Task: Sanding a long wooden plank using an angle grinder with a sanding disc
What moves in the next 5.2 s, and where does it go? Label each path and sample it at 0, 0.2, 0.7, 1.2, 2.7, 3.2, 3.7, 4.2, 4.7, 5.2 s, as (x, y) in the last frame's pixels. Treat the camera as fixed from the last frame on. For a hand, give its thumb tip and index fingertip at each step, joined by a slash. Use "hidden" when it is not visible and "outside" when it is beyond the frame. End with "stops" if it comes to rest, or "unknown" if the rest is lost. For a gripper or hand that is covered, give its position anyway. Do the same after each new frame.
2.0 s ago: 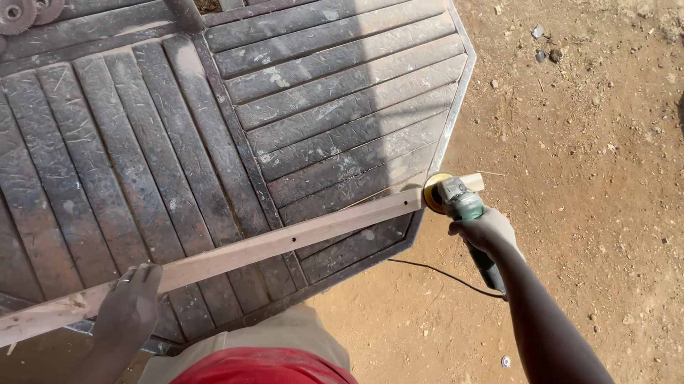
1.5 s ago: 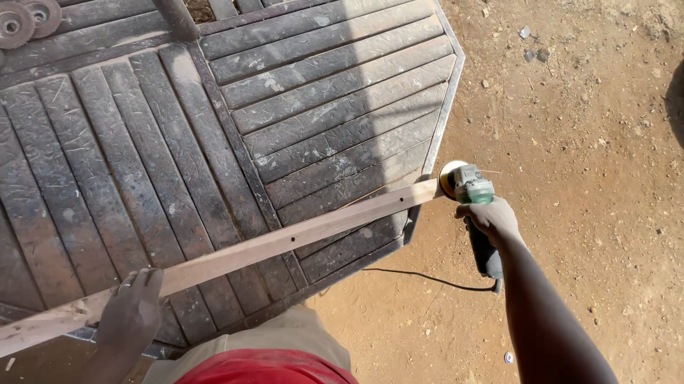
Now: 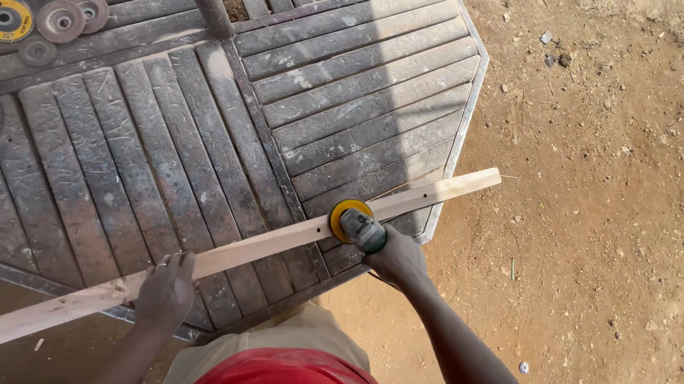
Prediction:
green angle grinder with yellow disc: (373, 240) (458, 222) (341, 252) (442, 223) (364, 241) (399, 234) (207, 293) (162, 289) (372, 255) (118, 317)
long pale wooden plank: (136, 286) (141, 285) (140, 283) (138, 282) (141, 280) (147, 280) (166, 274) (170, 273) (166, 277) (175, 273)
left hand: (186, 277)/(190, 259) (192, 273)/(193, 258) (191, 275)/(193, 261) (196, 275)/(195, 258) (202, 278)/(194, 254) (92, 332)/(34, 299) (52, 327)/(35, 307) (54, 328)/(37, 306) (45, 335)/(25, 308) (56, 329)/(36, 307)
right hand: (366, 261)/(377, 244) (440, 241)/(451, 237) (332, 269)/(351, 250) (424, 244)/(440, 236) (355, 262)/(371, 249) (382, 256)/(398, 253) (191, 326)/(224, 297) (143, 318)/(181, 292) (347, 276)/(373, 273) (102, 341)/(149, 308)

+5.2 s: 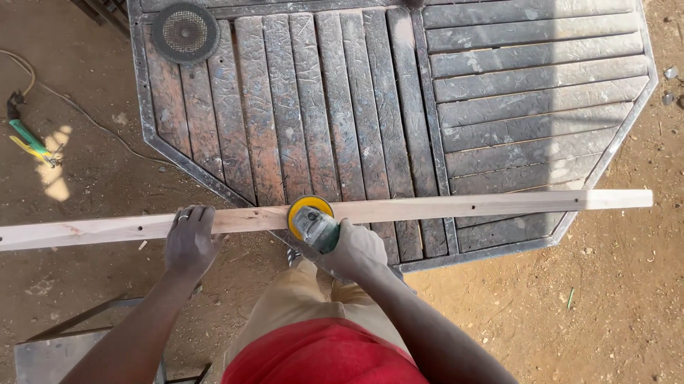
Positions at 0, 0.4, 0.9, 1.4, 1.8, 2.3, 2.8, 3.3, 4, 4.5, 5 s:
green angle grinder with yellow disc: (327, 238) (484, 234) (324, 243) (478, 246) (331, 240) (450, 234) (440, 232) (424, 243) (484, 257) (318, 260) (345, 264)
long pale wooden plank: (315, 215) (318, 215) (313, 216) (318, 215) (320, 212) (314, 214) (307, 214) (302, 213) (313, 215) (276, 215) (310, 217)
left hand: (219, 236)/(211, 214) (220, 235)/(213, 213) (221, 234)/(213, 211) (222, 235)/(213, 212) (217, 236)/(210, 213) (220, 234)/(211, 212) (217, 236)/(207, 212) (214, 234)/(205, 214) (196, 249)/(169, 216) (182, 240)/(165, 212) (240, 275)/(229, 247)
right hand: (321, 254)/(346, 238) (460, 252)/(478, 249) (308, 259)/(342, 242) (454, 260)/(470, 259) (327, 258)/(349, 243) (431, 252)/(448, 246) (424, 252)/(440, 242) (416, 263)/(433, 251) (458, 267)/(467, 274) (295, 279)/(325, 268) (319, 273)/(337, 270)

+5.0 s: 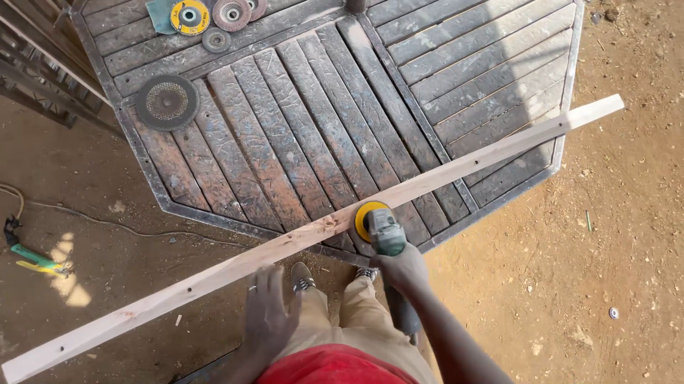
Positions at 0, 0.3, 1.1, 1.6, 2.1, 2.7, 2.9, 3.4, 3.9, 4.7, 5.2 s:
green angle grinder with yellow disc: (391, 250) (398, 246) (472, 201) (443, 217) (461, 207) (471, 201) (418, 233) (375, 253) (382, 249) (339, 291) (366, 265)
left hand: (302, 294)/(282, 273) (416, 308)/(402, 287) (327, 255)/(310, 226) (316, 240)/(299, 239) (319, 240)/(303, 238) (319, 245)/(307, 235) (312, 248)/(292, 227) (189, 308)/(169, 281) (190, 307)/(175, 287) stops
right hand: (372, 265)/(385, 258) (371, 250)/(386, 253) (448, 205)/(456, 207) (430, 229)/(435, 222) (449, 219)/(455, 216) (448, 207)/(459, 214) (399, 242)/(409, 242) (352, 264)/(365, 261) (355, 261)/(368, 262) (318, 312)/(332, 301) (339, 277)/(351, 275)

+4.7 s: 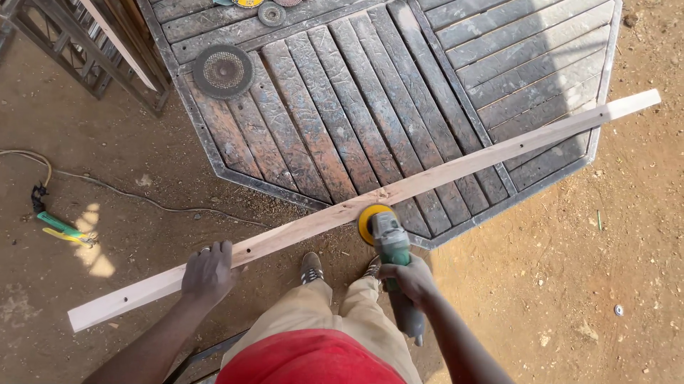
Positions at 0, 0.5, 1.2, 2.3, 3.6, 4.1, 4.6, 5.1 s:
green angle grinder with yellow disc: (397, 258) (422, 235) (421, 229) (539, 190) (621, 150) (680, 125) outside outside
long pale wooden plank: (393, 193) (396, 195) (394, 196) (400, 191) (417, 188) (439, 180) (439, 180) (430, 183)
left hand: (243, 271)/(227, 257) (243, 269)/(229, 256) (247, 268)/(230, 252) (432, 199)/(409, 179) (462, 181)/(445, 160) (510, 161)/(493, 156) (510, 161)/(493, 152) (503, 166)/(488, 150)
right hand: (377, 276)/(387, 268) (396, 245)/(405, 245) (399, 240)/(408, 240) (535, 205)/(529, 197) (617, 159)/(613, 153) (663, 131)/(663, 133) (681, 115)/(678, 121) (669, 126)/(663, 133)

